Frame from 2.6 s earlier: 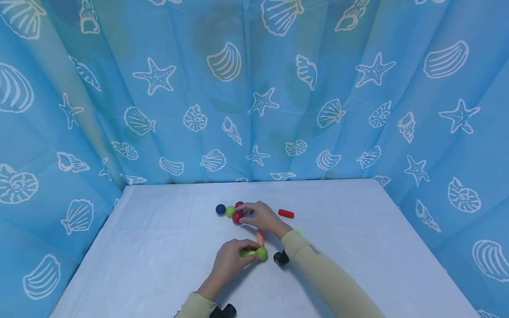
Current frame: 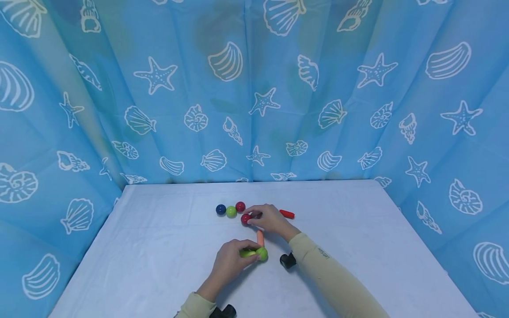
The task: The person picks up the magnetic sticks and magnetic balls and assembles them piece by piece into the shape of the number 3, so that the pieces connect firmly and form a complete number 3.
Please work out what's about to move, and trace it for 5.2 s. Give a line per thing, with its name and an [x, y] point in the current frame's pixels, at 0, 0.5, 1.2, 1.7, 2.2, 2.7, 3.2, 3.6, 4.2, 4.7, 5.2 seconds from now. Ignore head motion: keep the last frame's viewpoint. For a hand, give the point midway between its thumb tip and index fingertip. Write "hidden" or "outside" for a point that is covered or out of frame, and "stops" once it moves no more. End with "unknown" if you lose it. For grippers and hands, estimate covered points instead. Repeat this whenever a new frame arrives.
red magnetic ball: [246, 219] [249, 220] [254, 221] [256, 222] [259, 223] stops
right hand: [250, 216] [253, 217] [258, 218] [260, 219] [263, 220] stops

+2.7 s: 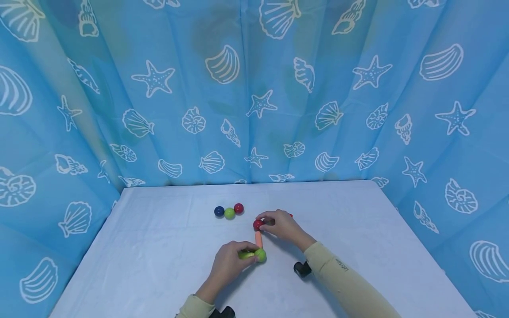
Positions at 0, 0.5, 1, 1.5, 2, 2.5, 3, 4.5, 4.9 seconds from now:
right hand: [263, 222] [263, 222] [262, 223] [262, 223] [262, 223] [262, 223] [264, 223] [274, 218] [272, 220]

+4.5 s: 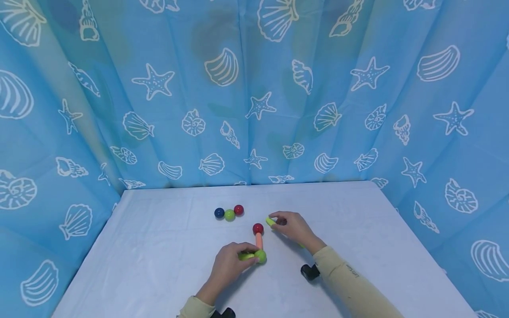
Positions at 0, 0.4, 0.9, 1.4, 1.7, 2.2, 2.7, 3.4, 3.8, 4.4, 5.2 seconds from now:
short lime green magnetic stick: [272, 223] [271, 223] [271, 224] [272, 225] [272, 224] [271, 220] [268, 217] [263, 215] [260, 214] stops
right hand: [274, 219] [272, 221] [272, 223] [272, 223] [273, 222] [273, 217] [270, 213] [265, 210] [263, 210] stops

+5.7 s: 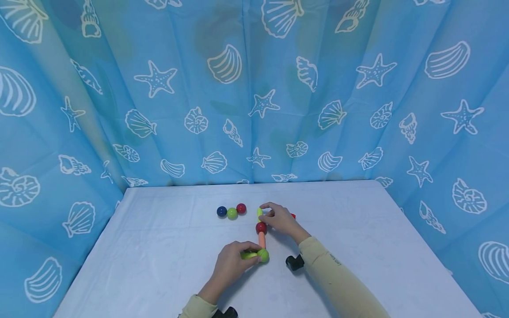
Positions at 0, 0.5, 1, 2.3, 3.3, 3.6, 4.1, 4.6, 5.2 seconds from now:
red magnetic ball: [241, 208] [241, 208] [241, 208] [241, 208] [241, 208] [241, 208] [241, 208] [246, 206] [253, 204]
right hand: [264, 211] [265, 211] [266, 207] [258, 204] [246, 205] [245, 205] [245, 205] [249, 204] [256, 200]

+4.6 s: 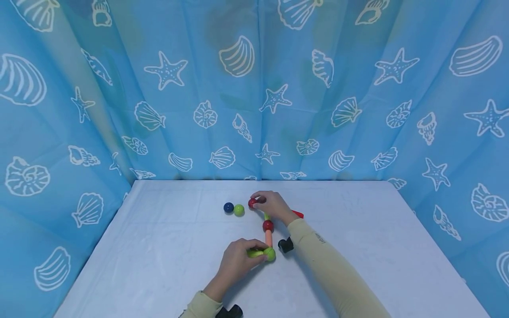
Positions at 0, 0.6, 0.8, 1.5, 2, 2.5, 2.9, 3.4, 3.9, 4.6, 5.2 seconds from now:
red magnetic ball: [253, 203] [260, 202] [263, 201] [268, 202] stops
right hand: [256, 201] [264, 198] [266, 198] [272, 199] [272, 199] [271, 200] [271, 200] [271, 201] [271, 200] [273, 201] [278, 203]

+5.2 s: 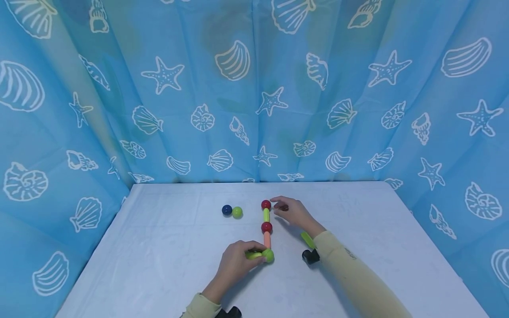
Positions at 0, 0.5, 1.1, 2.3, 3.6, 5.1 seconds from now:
red magnetic stick: hidden hidden [294, 215] [287, 216] [283, 217] [279, 211]
right hand: [276, 204] [283, 207] [293, 211] [290, 215] [287, 215] [283, 209]

